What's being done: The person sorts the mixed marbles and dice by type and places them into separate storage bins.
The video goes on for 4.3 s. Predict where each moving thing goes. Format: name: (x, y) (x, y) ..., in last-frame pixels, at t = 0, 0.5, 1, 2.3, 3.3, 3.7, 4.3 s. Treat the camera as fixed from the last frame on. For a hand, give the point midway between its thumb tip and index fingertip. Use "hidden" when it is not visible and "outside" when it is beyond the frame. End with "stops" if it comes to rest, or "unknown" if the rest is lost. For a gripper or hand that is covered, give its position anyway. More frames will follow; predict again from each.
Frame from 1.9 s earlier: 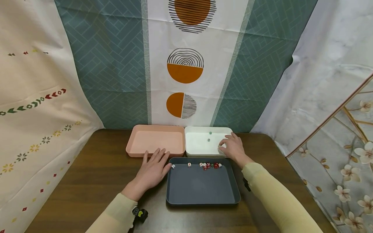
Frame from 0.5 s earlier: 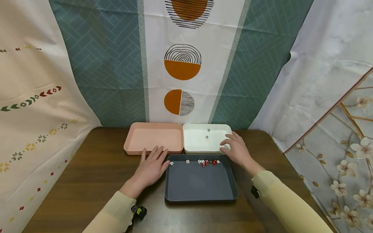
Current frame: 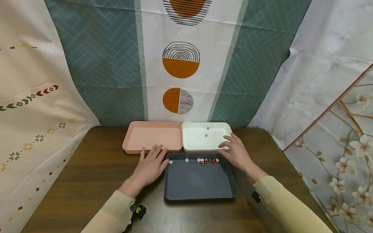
green glass marble: (210, 160) (210, 160) (210, 160) (210, 160) (211, 161) (212, 159) (218, 150)
right hand: (218, 150) (217, 155) (214, 161) (210, 163) (211, 164) (212, 161) (218, 152)

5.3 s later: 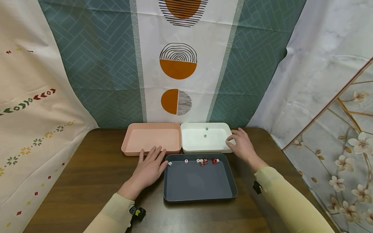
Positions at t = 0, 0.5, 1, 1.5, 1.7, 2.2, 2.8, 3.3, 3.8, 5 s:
right hand: (226, 143) (228, 142) (228, 142) (228, 142) (228, 142) (230, 139) (227, 141) (220, 147) (215, 153) (215, 158)

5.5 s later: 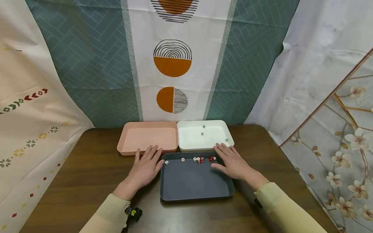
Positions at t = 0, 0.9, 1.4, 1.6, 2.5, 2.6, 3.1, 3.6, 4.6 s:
left hand: (161, 156) (162, 155) (165, 159) (166, 162) (166, 166) stops

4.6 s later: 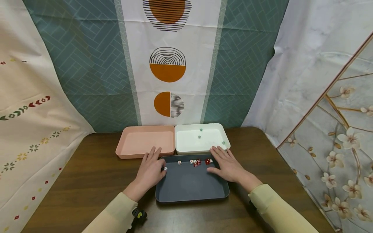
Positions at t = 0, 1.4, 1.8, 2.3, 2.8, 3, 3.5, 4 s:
white die: (166, 168) (163, 159) (161, 154) (160, 146) (160, 142) (160, 141) (160, 139) (159, 138)
left hand: (163, 170) (160, 161) (158, 155) (156, 149) (156, 144) (157, 143) stops

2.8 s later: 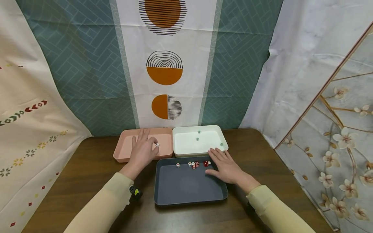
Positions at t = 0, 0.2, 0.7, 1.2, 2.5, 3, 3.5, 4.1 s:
left hand: (154, 147) (154, 146) (154, 143) (154, 143) (155, 144) (156, 144) (159, 148) (164, 156)

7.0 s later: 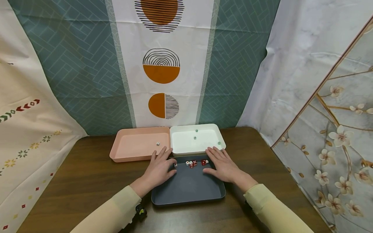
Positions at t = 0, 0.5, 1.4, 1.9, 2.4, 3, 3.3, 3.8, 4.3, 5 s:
white die: (175, 165) (175, 166) (175, 167) (172, 163) (166, 156) (158, 149) (155, 147) (152, 144) (152, 142) (152, 141)
left hand: (175, 169) (173, 170) (173, 169) (170, 166) (163, 158) (155, 151) (152, 149) (149, 145) (149, 144) (149, 142)

